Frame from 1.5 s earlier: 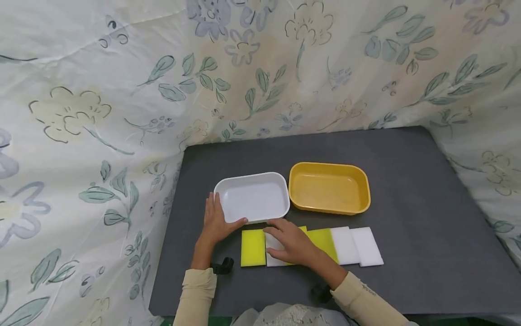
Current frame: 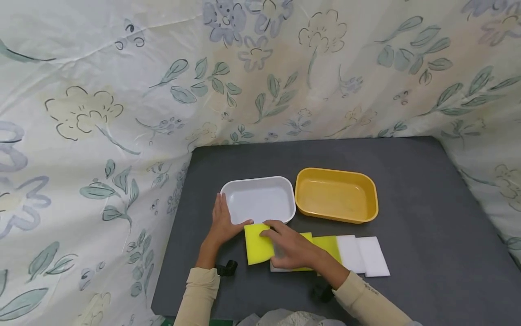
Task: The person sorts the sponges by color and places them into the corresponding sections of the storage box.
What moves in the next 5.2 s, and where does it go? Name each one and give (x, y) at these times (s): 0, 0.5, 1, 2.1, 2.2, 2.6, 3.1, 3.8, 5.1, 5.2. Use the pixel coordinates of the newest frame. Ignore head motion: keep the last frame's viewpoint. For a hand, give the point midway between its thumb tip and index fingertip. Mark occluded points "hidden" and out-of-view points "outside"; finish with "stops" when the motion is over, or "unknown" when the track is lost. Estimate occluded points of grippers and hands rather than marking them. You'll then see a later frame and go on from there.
yellow sponge: (260, 244) (269, 216) (271, 204) (258, 210) (257, 211) (251, 212) (242, 213) stops
right hand: (267, 247) (276, 221) (277, 211) (265, 216) (264, 215) (256, 217) (249, 217) (250, 218) (284, 254) (287, 256)

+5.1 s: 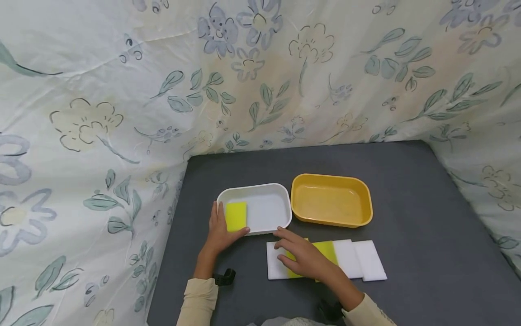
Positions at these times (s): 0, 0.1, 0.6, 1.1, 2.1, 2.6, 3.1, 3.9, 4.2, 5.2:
yellow sponge: (296, 258) (296, 258) (296, 258) (296, 258) (299, 254) (291, 244) (283, 232) (267, 219) (263, 218) (258, 217)
right hand: (278, 255) (281, 257) (294, 265) (302, 266) (298, 260) (290, 250) (283, 236) (267, 222) (264, 221) (261, 225)

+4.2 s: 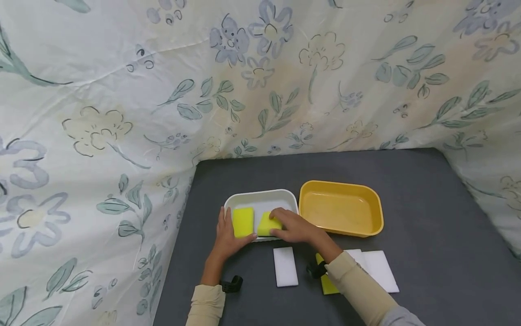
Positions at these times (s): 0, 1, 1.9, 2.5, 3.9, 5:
right hand: (271, 226) (269, 230) (268, 224) (275, 231) (314, 264) (331, 274)

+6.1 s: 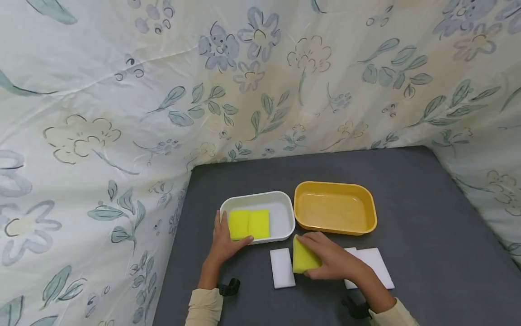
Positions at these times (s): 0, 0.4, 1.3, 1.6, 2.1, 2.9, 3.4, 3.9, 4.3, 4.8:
darker yellow sponge: (306, 254) (291, 242) (275, 233) (276, 230) (276, 223) stops
right hand: (302, 255) (288, 242) (274, 233) (274, 230) (276, 225) (278, 225) (277, 227) (294, 229) (340, 226) (354, 234)

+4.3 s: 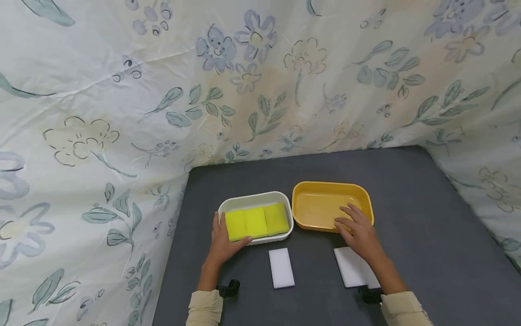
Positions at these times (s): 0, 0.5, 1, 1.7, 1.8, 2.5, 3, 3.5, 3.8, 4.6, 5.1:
white sponge: (282, 268) (282, 268) (282, 268) (282, 268) (282, 268) (284, 269) (304, 267) (308, 235) (310, 227) (309, 217) (310, 215)
right hand: (337, 225) (352, 233) stops

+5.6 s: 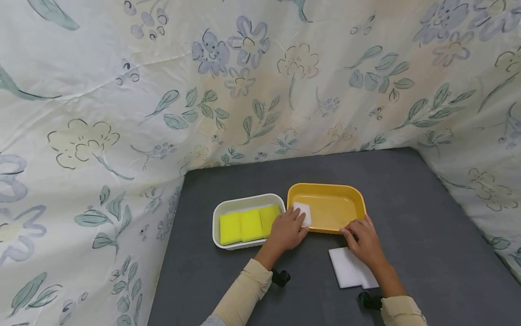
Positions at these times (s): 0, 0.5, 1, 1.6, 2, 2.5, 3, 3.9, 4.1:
left hand: (309, 222) (310, 225) (308, 226) (311, 224) (321, 225) (349, 256) (355, 281) (348, 273) (349, 267)

